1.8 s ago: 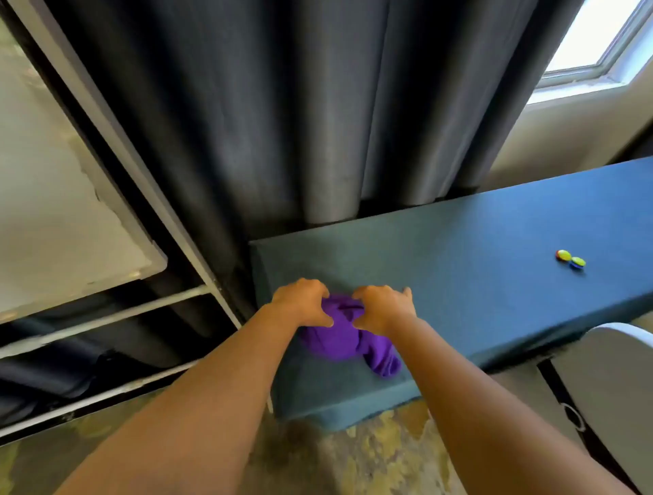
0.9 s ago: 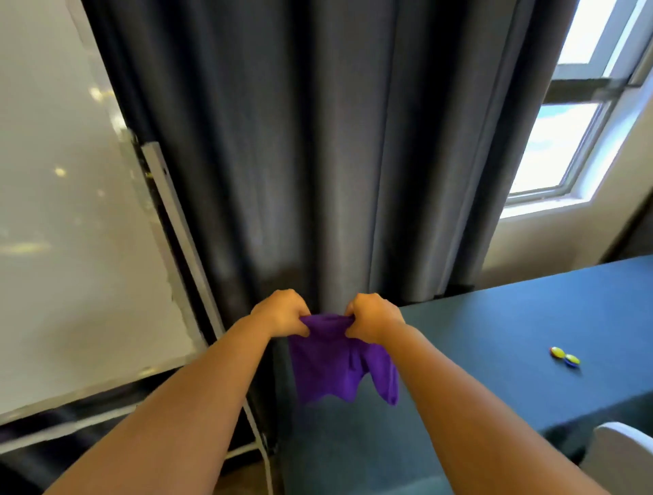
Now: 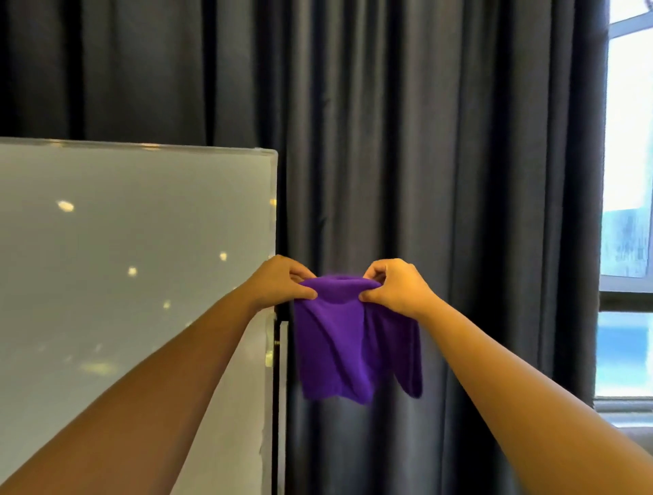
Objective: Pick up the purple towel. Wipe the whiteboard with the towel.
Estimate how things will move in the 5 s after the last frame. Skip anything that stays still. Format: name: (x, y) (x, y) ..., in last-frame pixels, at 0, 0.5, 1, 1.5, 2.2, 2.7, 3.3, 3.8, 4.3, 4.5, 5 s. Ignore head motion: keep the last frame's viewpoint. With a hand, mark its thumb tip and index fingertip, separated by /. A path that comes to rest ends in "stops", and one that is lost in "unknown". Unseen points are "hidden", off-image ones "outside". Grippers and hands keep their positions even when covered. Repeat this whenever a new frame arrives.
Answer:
purple towel: (353, 337) (257, 307) (270, 252) (268, 207) (254, 235) (252, 299) (252, 316) (264, 321) (241, 371) (238, 391) (234, 480)
left hand: (317, 293)/(321, 282) (231, 271)/(237, 264) (248, 223)/(252, 218) (251, 177)/(252, 171) (240, 218)/(232, 192) (238, 294)/(233, 270) (215, 318)/(208, 292) (218, 318)/(210, 292) (223, 355)/(221, 323) (217, 377)/(214, 344) (208, 448)/(198, 412)
right hand: (360, 297)/(363, 290) (267, 273)/(268, 267) (280, 220)/(279, 216) (281, 175)/(282, 162) (242, 215)/(264, 187) (247, 274)/(268, 249) (248, 298)/(263, 270) (258, 303)/(269, 272) (238, 352)/(271, 333) (230, 373)/(267, 352) (228, 462)/(264, 432)

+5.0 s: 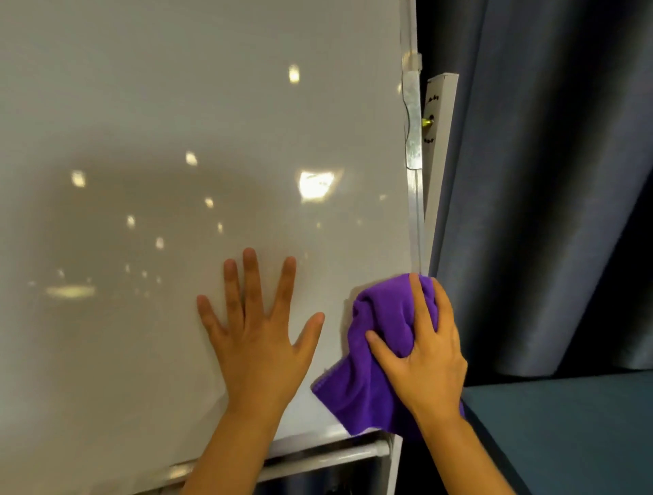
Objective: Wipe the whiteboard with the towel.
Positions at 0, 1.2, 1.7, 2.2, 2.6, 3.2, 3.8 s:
purple towel: (380, 355) (243, 421) (19, 473) outside outside outside outside
left hand: (318, 312)/(284, 256) (181, 403)/(203, 343) outside outside outside outside outside
right hand: (364, 329)/(410, 280) (242, 396)/(314, 389) (13, 437)/(97, 412) outside outside outside outside

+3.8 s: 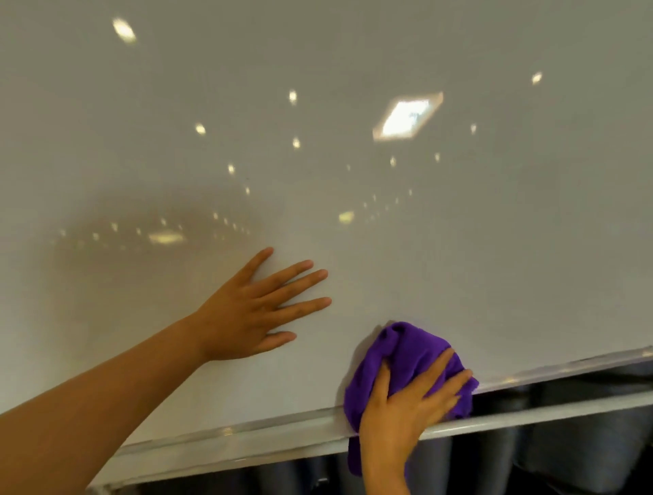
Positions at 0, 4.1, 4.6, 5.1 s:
purple towel: (400, 376) (29, 230) (49, 196) (69, 164)
left hand: (296, 325)/(324, 290) outside outside (36, 52)/outside
right hand: (380, 359)/(447, 350) outside outside (42, 214)/(24, 174)

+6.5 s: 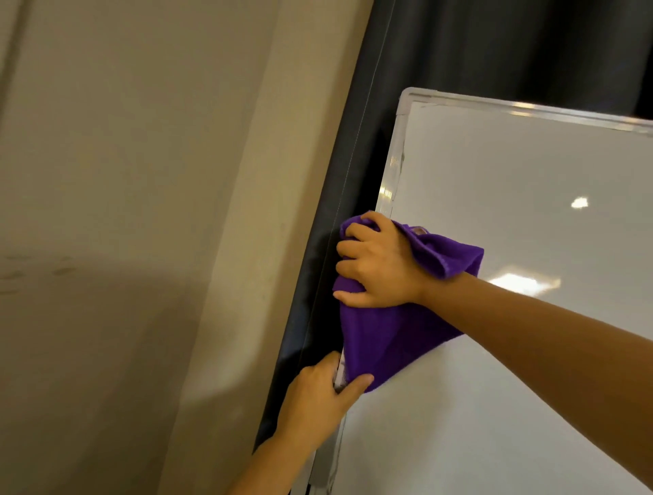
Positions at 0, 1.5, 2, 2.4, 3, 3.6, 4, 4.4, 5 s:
purple towel: (398, 304) (446, 147) (536, 152) (571, 154) outside outside outside outside outside
left hand: (373, 377)/(355, 373) (398, 308)/(345, 266) (448, 233)/(384, 178) (458, 145)/(410, 96) (587, 129)/(557, 105) outside outside outside outside
right hand: (334, 290)/(352, 272) (414, 96)/(428, 83) (500, 88)/(505, 90) (539, 84)/(538, 88) outside outside outside outside outside

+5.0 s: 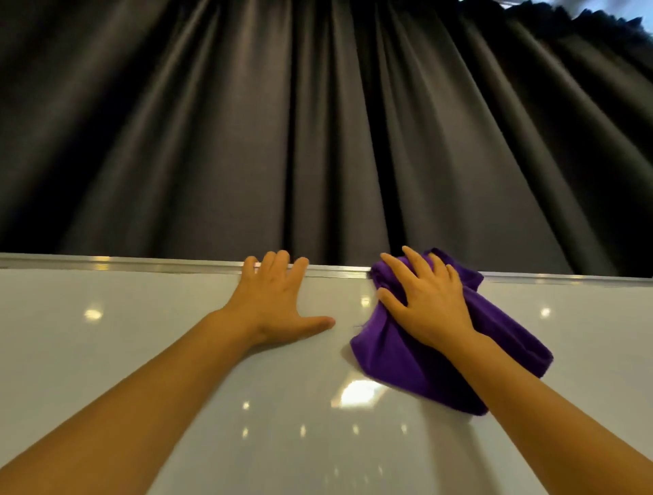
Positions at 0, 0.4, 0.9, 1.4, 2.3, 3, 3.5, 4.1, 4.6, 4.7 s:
purple towel: (439, 342) (525, 324) (534, 321) (607, 327) (652, 326) outside outside outside outside outside
left hand: (332, 316)/(305, 259) (372, 312)/(336, 264) (376, 305)/(336, 265) (554, 310)/(522, 269) (569, 311)/(528, 273) (592, 330)/(556, 297) (648, 355)/(615, 317) outside outside outside
right hand: (379, 285)/(383, 249) (482, 267)/(490, 256) (477, 265)/(470, 249) (551, 279)/(541, 258) (596, 281)/(585, 268) outside outside outside outside outside

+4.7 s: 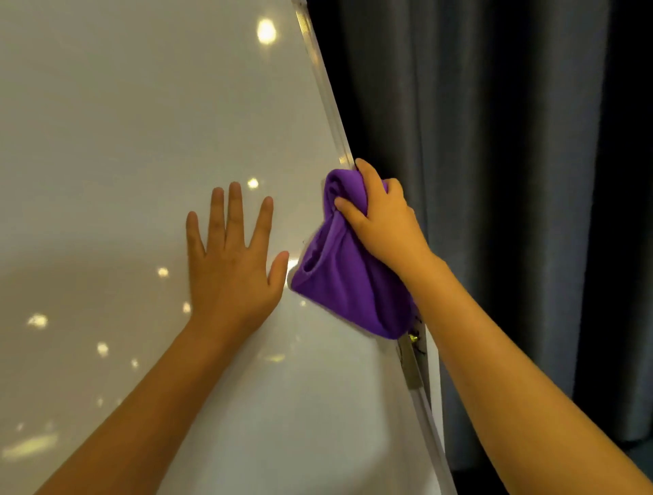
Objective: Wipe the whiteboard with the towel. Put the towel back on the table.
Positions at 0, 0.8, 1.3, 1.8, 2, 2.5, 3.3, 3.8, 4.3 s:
purple towel: (352, 265) (391, 367) outside (416, 469) outside (385, 406) (403, 477) outside outside
left hand: (287, 250)/(262, 192) (291, 292)/(275, 237) (331, 379)/(307, 311) (345, 436)/(328, 370) (344, 449)/(329, 381) (322, 381)/(318, 321) outside/(395, 426) (362, 470)/(369, 452) (375, 367)/(381, 360)
right hand: (337, 196)/(358, 159) (339, 378)/(357, 325) (381, 456)/(411, 406) (376, 418)/(407, 370) (399, 494)/(431, 437) (335, 352)/(350, 306) (404, 490)/(391, 414) (421, 476)/(409, 457) (481, 392)/(465, 381)

